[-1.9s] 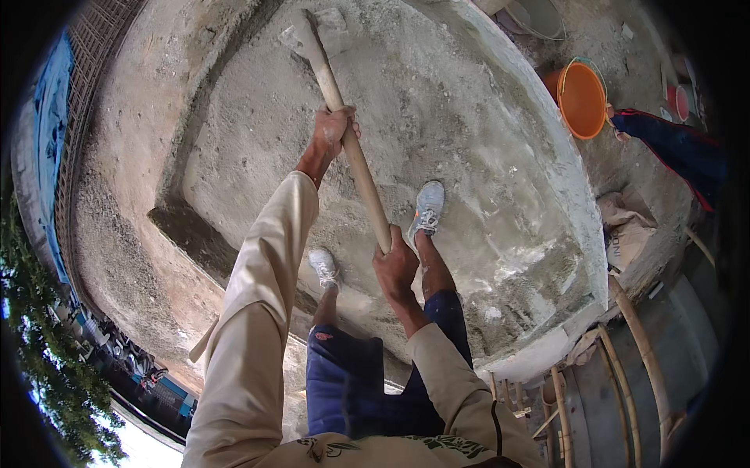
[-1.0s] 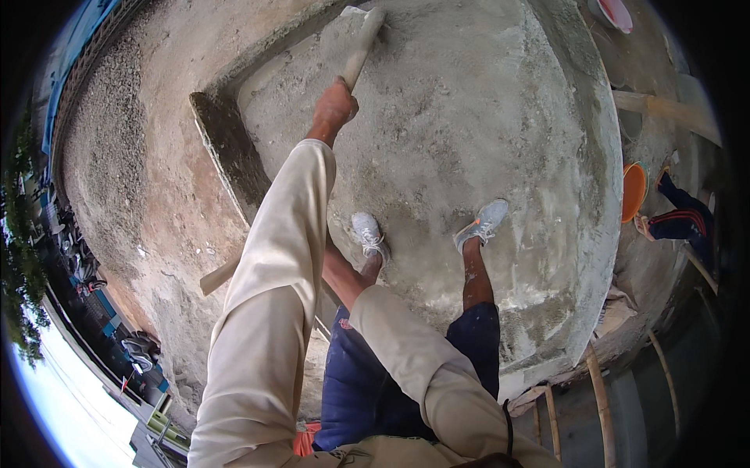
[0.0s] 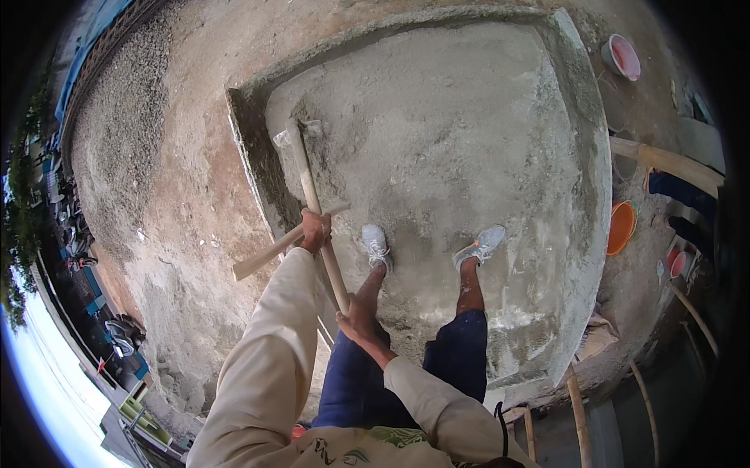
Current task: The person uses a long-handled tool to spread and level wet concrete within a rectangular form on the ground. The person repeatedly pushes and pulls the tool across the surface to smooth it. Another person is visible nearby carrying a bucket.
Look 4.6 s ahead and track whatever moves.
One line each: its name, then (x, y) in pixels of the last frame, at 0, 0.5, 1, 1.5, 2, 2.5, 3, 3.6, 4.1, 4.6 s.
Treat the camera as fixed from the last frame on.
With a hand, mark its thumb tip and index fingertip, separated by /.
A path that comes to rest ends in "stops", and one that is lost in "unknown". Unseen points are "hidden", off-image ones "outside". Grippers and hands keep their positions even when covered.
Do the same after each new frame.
long wooden-handled hoe: (313, 211) (415, 175) (462, 151) (451, 179) (332, 162) (291, 157) (336, 170) (511, 173) (532, 165) (551, 184)
left hand: (326, 213)/(316, 216) (428, 178)/(426, 185) (467, 143)/(463, 144) (468, 167)/(463, 169) (342, 141)/(340, 143) (307, 158)/(298, 161) (348, 165)/(348, 169) (524, 184)/(522, 185) (534, 157)/(529, 157) (559, 200)/(551, 194)
right hand: (340, 312)/(347, 295) (447, 287)/(457, 275) (495, 256)/(504, 238) (397, 268)/(404, 263) (363, 293)/(366, 271) (324, 257)/(327, 241) (408, 260)/(409, 244) (543, 294)/(552, 279) (505, 257)/(519, 246) (525, 298)/(540, 283)

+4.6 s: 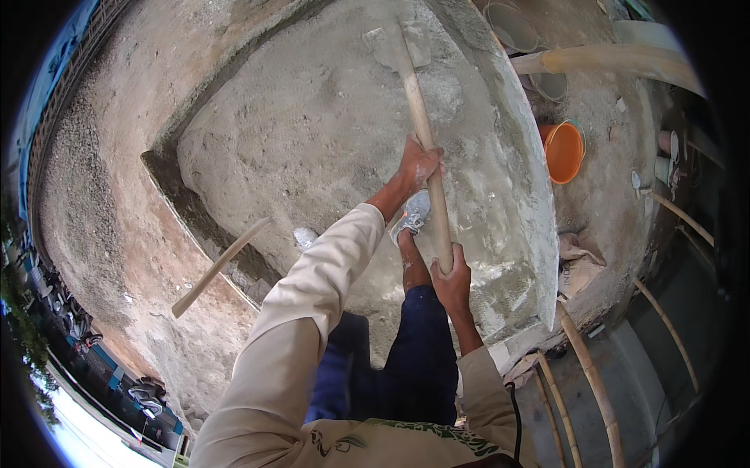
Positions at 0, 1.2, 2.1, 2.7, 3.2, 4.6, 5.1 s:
long wooden-handled hoe: (422, 131) (232, 250) (369, 173) (450, 231) (454, 237) (510, 341) (498, 343)
left hand: (441, 144)/(432, 140) (261, 251)/(258, 252) (417, 222)/(409, 222) (437, 300)/(438, 287) (174, 286)/(176, 287) (638, 185)/(628, 170) (646, 234)/(644, 219)
right hand: (434, 262)/(448, 240) (306, 328)/(304, 309) (449, 311)/(452, 298) (423, 348)/(431, 340) (420, 311)/(430, 305) (500, 345)/(495, 340) (505, 338)/(503, 331)

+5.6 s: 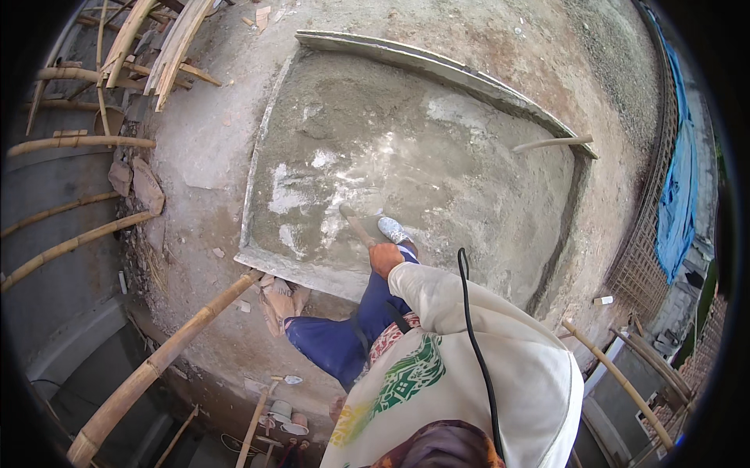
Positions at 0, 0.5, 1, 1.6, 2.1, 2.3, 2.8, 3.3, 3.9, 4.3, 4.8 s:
long wooden-handled hoe: (357, 230) (345, 245) (364, 258) (424, 182) (398, 134) (401, 149) (384, 215) (381, 193) (346, 280) (349, 287) (315, 250)
left hand: (341, 391)/(338, 391) (234, 348)/(228, 348) (213, 342)/(207, 336) (322, 293)/(322, 285) (320, 347)/(320, 347) (349, 263)/(348, 262) (390, 230)/(385, 230) (382, 216)/(374, 196) (363, 293)/(358, 283) (358, 294)/(355, 288) (325, 254)/(321, 250)
right hand: (377, 256)/(380, 256) (341, 273)/(342, 271) (357, 286)/(364, 284) (402, 230)/(409, 222) (380, 184)/(390, 180) (383, 204)/(392, 198) (361, 281)/(366, 274) (361, 244)/(359, 241) (331, 323)/(332, 324) (325, 326)/(330, 319) (305, 305)/(310, 294)

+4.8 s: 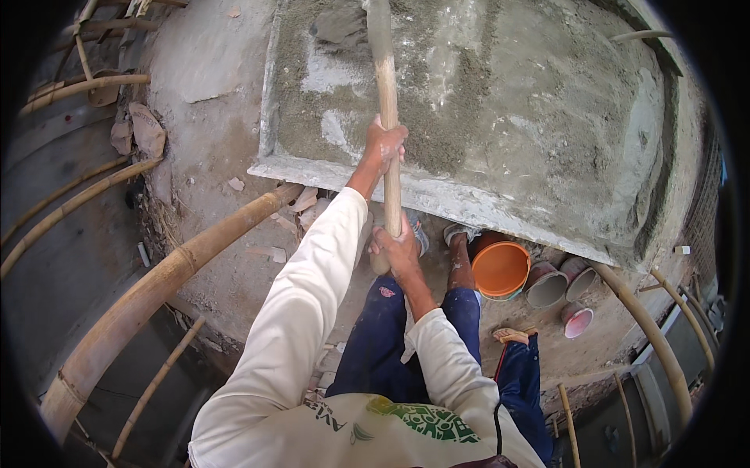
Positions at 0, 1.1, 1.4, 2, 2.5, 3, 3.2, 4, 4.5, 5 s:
long wooden-handled hoe: (389, 123) (422, 146) (458, 202) (557, 210) (495, 170) (569, 194) (522, 132) (603, 246) (571, 226) (598, 231)
left hand: (406, 132)/(398, 127) (440, 155)/(422, 145) (466, 193)/(463, 192) (570, 224)/(556, 220) (496, 166)/(489, 162) (570, 193)/(561, 189) (524, 133)/(511, 118) (605, 250)/(602, 251) (578, 232)/(573, 233) (604, 241)/(600, 240)
right hand: (376, 231)/(382, 209) (435, 230)/(433, 217) (495, 264)/(498, 238) (590, 313)/(596, 279) (553, 240)/(552, 216) (595, 280)/(599, 255) (550, 208)/(556, 189) (618, 329)/(631, 299) (600, 302)/(606, 279) (605, 328)/(621, 300)

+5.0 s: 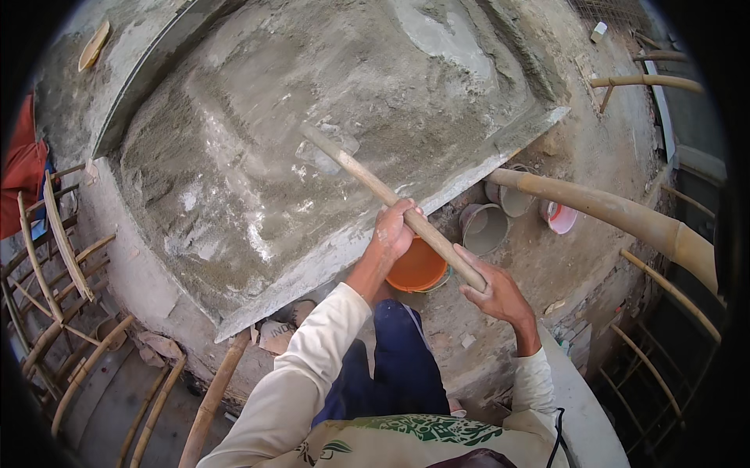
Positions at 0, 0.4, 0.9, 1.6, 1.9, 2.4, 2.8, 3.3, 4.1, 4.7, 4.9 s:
long wooden-handled hoe: (390, 201) (316, 233) (277, 211) (278, 215) (282, 225) (273, 230) (287, 242) stops
crumpled brown paper cement bag: (281, 333) (281, 333) (281, 333) (287, 345) (279, 356) (270, 394) (253, 389) (246, 345) (301, 316) (307, 318) (307, 311)
left hand: (411, 197)/(409, 199) (303, 219)/(309, 219) (331, 354)/(329, 354) (308, 355)/(307, 358) (303, 368)/(301, 365) (300, 415)/(295, 410) (282, 413)/(278, 410) (282, 384)/(276, 380) (323, 362)/(313, 355) (325, 351)/(321, 347) (320, 349)/(314, 345)
right hand: (466, 291)/(462, 247) (344, 295)/(320, 268) (263, 228)/(263, 196) (264, 228)/(273, 197) (270, 259)/(282, 239) (279, 273)/(259, 260) (470, 391)/(475, 371) outside unknown

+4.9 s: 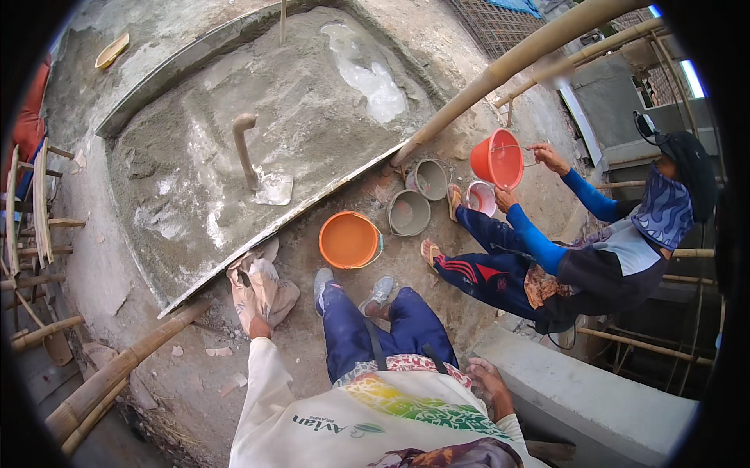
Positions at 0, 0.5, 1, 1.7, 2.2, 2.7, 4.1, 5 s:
crumpled brown paper cement bag: (257, 289) (401, 386) (558, 459) outside outside (267, 286) stops
left hand: (267, 322)/(260, 320) (58, 215)/(59, 95) (628, 388)/(673, 320) (611, 435)/(677, 370) unknown
right hand: (471, 367)/(469, 361) (448, 359)/(449, 353) (403, 387)/(402, 387) (411, 378)/(409, 373) (403, 372)/(399, 366) (427, 390)/(417, 388) (423, 351)/(419, 349) (395, 306)/(396, 295)

